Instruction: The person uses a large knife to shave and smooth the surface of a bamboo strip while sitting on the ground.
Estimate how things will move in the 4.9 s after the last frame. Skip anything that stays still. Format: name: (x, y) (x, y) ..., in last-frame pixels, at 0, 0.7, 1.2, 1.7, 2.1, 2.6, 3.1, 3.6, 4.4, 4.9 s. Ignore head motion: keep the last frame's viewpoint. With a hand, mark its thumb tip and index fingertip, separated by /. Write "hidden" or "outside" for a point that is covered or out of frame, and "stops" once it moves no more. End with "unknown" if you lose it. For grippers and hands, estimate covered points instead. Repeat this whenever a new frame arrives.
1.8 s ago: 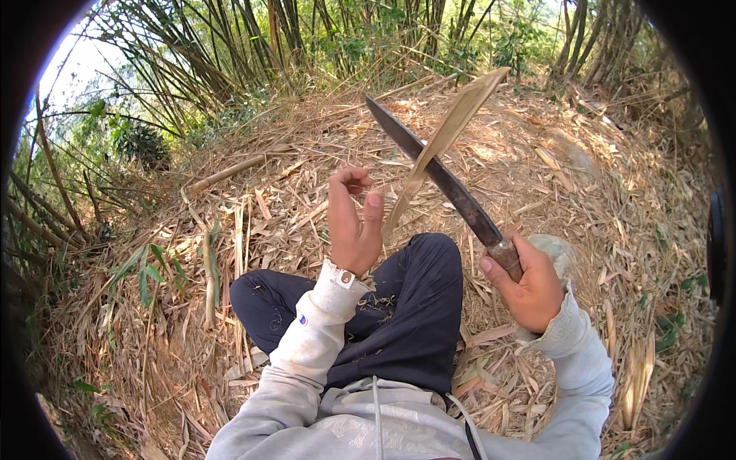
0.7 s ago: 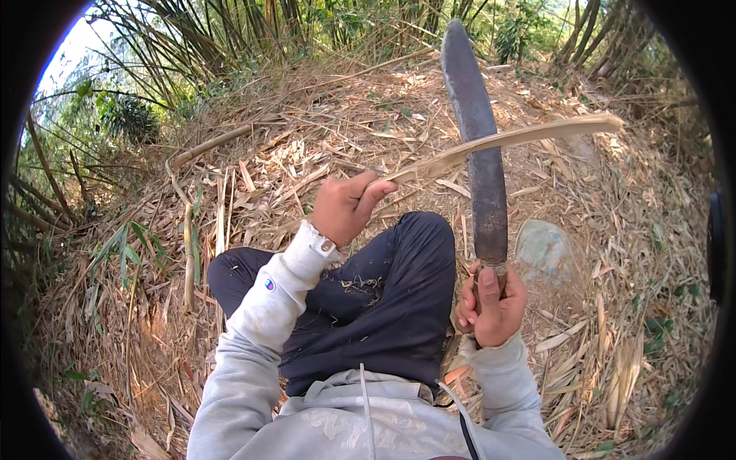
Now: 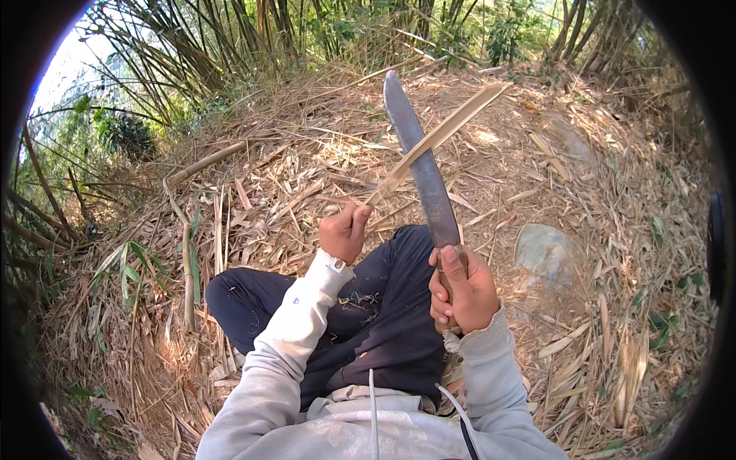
large dark-bladed knife: (432, 195) (420, 233) (414, 200) (445, 90) (392, 117) (388, 133) (382, 142) (375, 138) (379, 134) (366, 175)
bamboo strip: (408, 161) (372, 230) (398, 201) (412, 101) (379, 106) (371, 118) (357, 136) (341, 145) (356, 132) (322, 151)
left hand: (369, 205)/(359, 217) (335, 233)/(310, 232) (347, 232)/(335, 240) (375, 151)/(375, 170) (360, 181)/(383, 179) outside (362, 46)/(346, 55) (321, 24)/(325, 22) (353, 61)/(350, 63) outside/(286, 20)
right hand: (449, 249)/(439, 268) (456, 298)/(458, 306) (417, 272)/(428, 286) (507, 155)/(499, 170) (434, 150)/(461, 161) (436, 180)/(458, 186) (427, 191)/(454, 197) (407, 180)/(434, 187) (408, 175)/(432, 182) (381, 213)/(400, 234)

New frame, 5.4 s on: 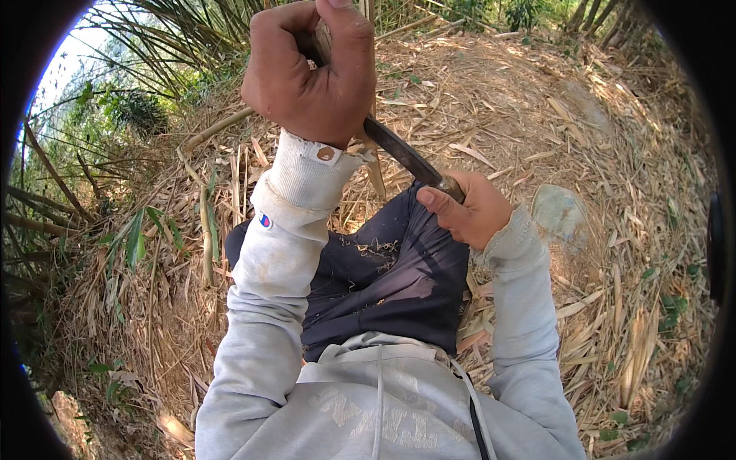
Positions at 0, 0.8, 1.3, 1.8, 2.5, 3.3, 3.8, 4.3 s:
large dark-bladed knife: (397, 147) (463, 182) (423, 149) (434, 167) (403, 142) (369, 104) (348, 110) (365, 88)
bamboo strip: (368, 144) (491, 103) (436, 52) (441, 77) (395, 138) (356, 96) (332, 104) (337, 93)
left hand: outside/(324, 20) (517, 50)/(491, 64) outside/(440, 20) (459, 23)/(442, 40) outside outside outside/(332, 7) outside/(348, 8)
right hand: (419, 191)/(445, 215) (500, 213)/(469, 251) (413, 185)/(423, 207) (476, 190)/(435, 236) (421, 180)/(410, 208) (375, 127)/(376, 156) (351, 119)/(367, 143) (386, 104)/(371, 140)

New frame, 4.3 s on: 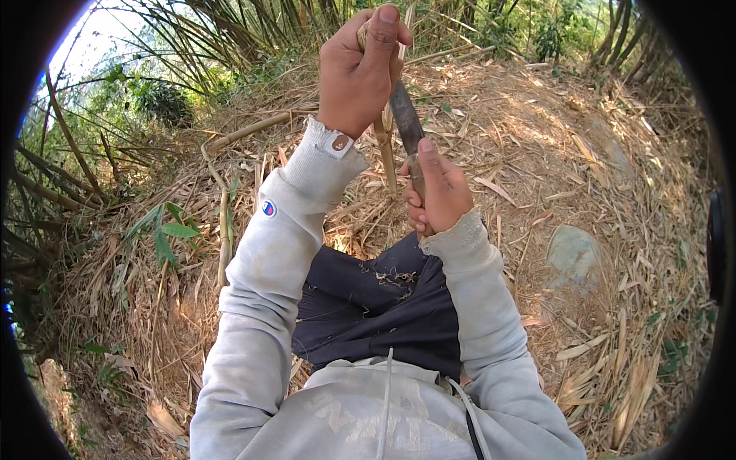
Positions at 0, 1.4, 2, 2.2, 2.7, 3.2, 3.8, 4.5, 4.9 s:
large dark-bladed knife: (407, 122) (478, 99) (446, 105) (398, 132) (406, 141) (425, 162) (466, 117) (420, 163) (419, 172)
bamboo strip: (382, 129) (385, 101) (376, 107) (380, 118) (390, 147) (429, 90) (431, 85) (408, 144) (415, 108)
left hand: (381, 8)/(401, 39) (385, 66)/(372, 60) (380, 68)/(367, 64) (389, 60)/(374, 59) (412, 88)/(394, 86) (438, 101)/(424, 93) (422, 103)/(422, 92) (409, 118)/(393, 118) (407, 103)/(390, 105)
right hand: (427, 142)/(407, 175) (454, 162)/(432, 184) (426, 172)/(419, 191) (410, 174)/(413, 193) (420, 168)/(417, 199) (435, 180)/(430, 208) (476, 154)/(457, 186) (439, 182)/(423, 210) (431, 189)/(430, 205)

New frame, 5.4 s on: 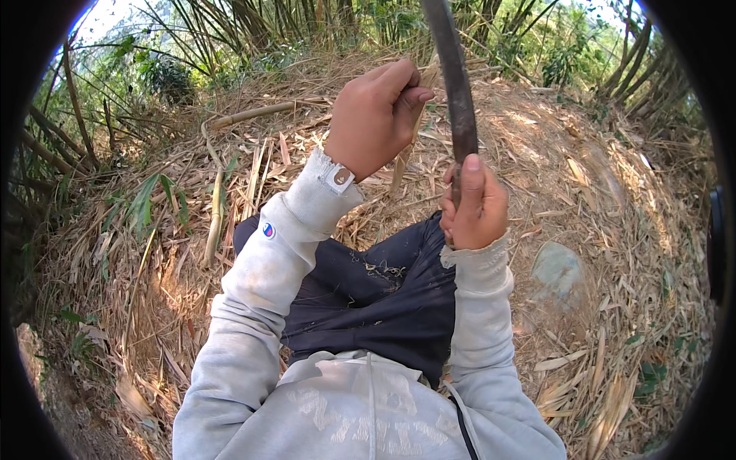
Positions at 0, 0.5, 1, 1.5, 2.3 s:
large dark-bladed knife: (460, 106) (424, 143) (412, 152) (422, 152) (417, 148)
bamboo strip: (412, 132) (408, 140) (400, 134) (405, 148) (400, 129)
left hand: (427, 89)/(412, 87) (420, 84)/(410, 82) (418, 82)/(400, 81) (423, 65)/(411, 68) (405, 64)/(391, 62)
right hand: (473, 155)/(448, 185) (444, 170)/(429, 200) (425, 169)/(416, 196) (422, 179)/(422, 195) (431, 172)/(414, 201)

